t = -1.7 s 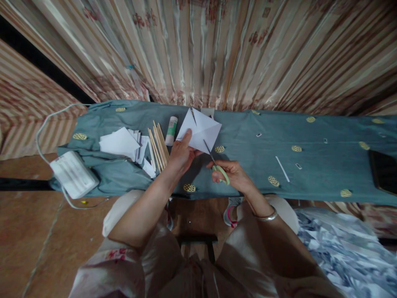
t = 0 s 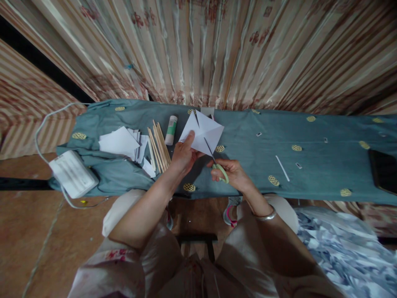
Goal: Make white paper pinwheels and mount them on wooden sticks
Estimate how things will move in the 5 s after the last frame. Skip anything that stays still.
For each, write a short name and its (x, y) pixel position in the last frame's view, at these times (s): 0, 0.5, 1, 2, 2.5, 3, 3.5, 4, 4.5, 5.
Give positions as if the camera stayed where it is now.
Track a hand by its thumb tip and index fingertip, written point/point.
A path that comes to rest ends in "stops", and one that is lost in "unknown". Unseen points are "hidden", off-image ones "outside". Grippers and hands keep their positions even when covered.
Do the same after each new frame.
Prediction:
white paper square with diagonal cuts: (202, 132) (202, 133) (193, 127) (212, 150) (212, 142) (192, 124) (195, 128) stops
green-handled scissors: (215, 161) (215, 162) (214, 167) (236, 143) (231, 147) (212, 163) stops
left hand: (196, 129)/(199, 135) (195, 131)/(199, 137) (186, 122)/(188, 124) (205, 135)/(210, 143) (213, 145)/(211, 147) (188, 126)/(192, 126) (190, 129)/(195, 127) stops
right hand: (209, 172)/(208, 169) (209, 172)/(208, 169) (211, 177)/(210, 175) (222, 152)/(227, 145) (216, 151)/(222, 148) (208, 170)/(204, 168) (206, 171)/(203, 170) stops

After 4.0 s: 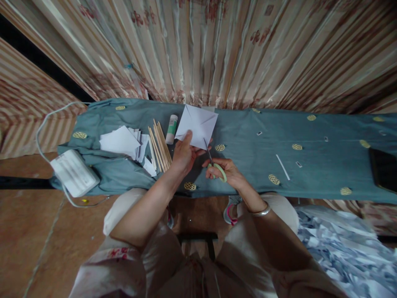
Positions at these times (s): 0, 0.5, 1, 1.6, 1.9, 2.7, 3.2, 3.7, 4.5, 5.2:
white paper square with diagonal cuts: (197, 127) (197, 127) (197, 127) (199, 128) (199, 128) (201, 131) (202, 131) (200, 131) (193, 128) (212, 153)
green-handled scissors: (212, 161) (212, 162) (211, 162) (213, 161) (213, 161) (213, 160) (213, 161) (212, 160) (229, 164) (249, 150)
left hand: (192, 130)/(196, 126) (192, 129)/(197, 127) (192, 130)/(197, 126) (194, 132)/(200, 128) (193, 132)/(199, 127) (196, 134)/(203, 131) (197, 133)/(203, 132) (195, 135)/(202, 131) (188, 132)/(193, 127) (206, 152)/(214, 152)
right hand: (207, 170)/(204, 169) (205, 170)/(204, 169) (204, 170)/(205, 169) (205, 170)/(206, 168) (203, 170)/(206, 167) (204, 169)/(207, 167) (203, 169)/(207, 167) (202, 169)/(207, 168) (218, 170)/(221, 162) (246, 156)/(253, 144)

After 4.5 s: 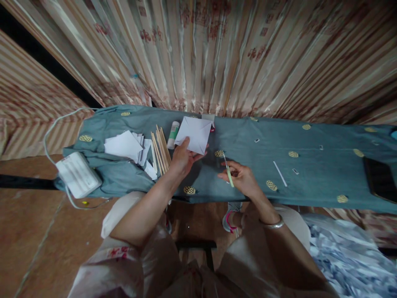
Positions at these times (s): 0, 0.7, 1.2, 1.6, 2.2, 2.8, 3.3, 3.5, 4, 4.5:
white paper square with diagonal cuts: (194, 134) (212, 159) (213, 160) (212, 159) stops
green-handled scissors: (228, 169) (245, 155) stops
green and white glue stick: (174, 133) (174, 133) (174, 133) (174, 133) (175, 131) (198, 133) (222, 156) (221, 156) (225, 153) (236, 146)
white glue stick cap: (171, 144) (171, 144) (171, 144) (171, 144) (178, 142) (187, 141) (208, 165) (206, 165) (209, 161) (190, 151)
left hand: (189, 137)/(194, 133) (206, 158)/(214, 158) (221, 181)/(225, 184) (216, 179)/(221, 175) (181, 142)/(176, 125) (194, 137)/(192, 133) (215, 157)/(216, 157) (214, 155)/(216, 155) (215, 158)/(214, 159) (194, 154)/(196, 148)
right hand: (217, 175)/(220, 167) (245, 162)/(251, 151) (245, 161)/(248, 155) (245, 161)/(247, 157) (242, 158)/(242, 157) (237, 157)/(233, 154) (219, 161)/(214, 155) (215, 162)/(212, 156) (216, 160)/(214, 158) (232, 145)/(229, 152)

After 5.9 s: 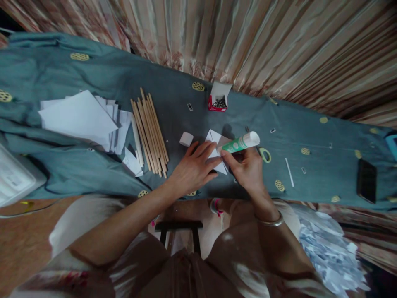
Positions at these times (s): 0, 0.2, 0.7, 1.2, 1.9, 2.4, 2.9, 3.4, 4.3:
green and white glue stick: (239, 144) (233, 146) (237, 142) (237, 143) (234, 143) (231, 145) (231, 147) (235, 147) (239, 146)

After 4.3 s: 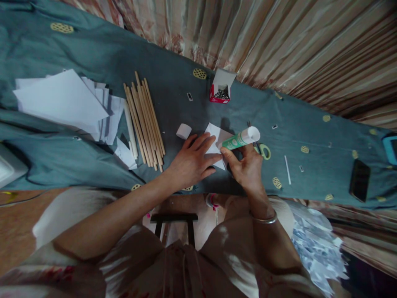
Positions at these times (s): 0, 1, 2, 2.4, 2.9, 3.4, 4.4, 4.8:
green and white glue stick: (239, 140) (234, 137) (231, 140) (245, 139) (272, 135) (260, 136) (247, 142) (242, 142)
white glue stick cap: (184, 131) (184, 131) (184, 131) (184, 131) (184, 131) (192, 132) (213, 145) (212, 147)
left hand: (213, 169)/(220, 157) (213, 169)/(218, 158) (212, 170)/(217, 158) (213, 171)/(219, 158) (213, 167)/(219, 147) (193, 139)/(193, 127) (216, 151)/(215, 140) (218, 154)/(217, 142)
right hand: (223, 149)/(229, 147) (218, 146)/(224, 143) (217, 150)/(223, 147) (228, 148)/(234, 145) (269, 133)/(259, 136) (259, 136)/(247, 136) (246, 144)/(238, 143) (238, 145)/(235, 148)

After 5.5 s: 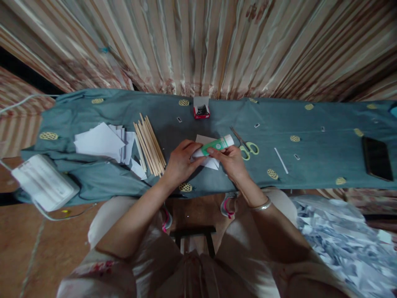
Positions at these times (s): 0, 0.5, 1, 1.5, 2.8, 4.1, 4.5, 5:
green and white glue stick: (216, 146) (173, 125) stops
white glue stick cap: (198, 152) (163, 134) (170, 139) stops
left hand: (207, 156)/(203, 148) (170, 134)/(167, 136) (188, 142)/(180, 133) (209, 168)/(208, 166) (207, 171)/(209, 170) stops
right hand: (208, 150)/(211, 151) (221, 144)/(220, 141) (228, 146)/(226, 145) (225, 160)/(214, 158) (212, 164)/(213, 164) (212, 167)/(207, 161) (211, 167)/(206, 161) (215, 169)/(203, 161)

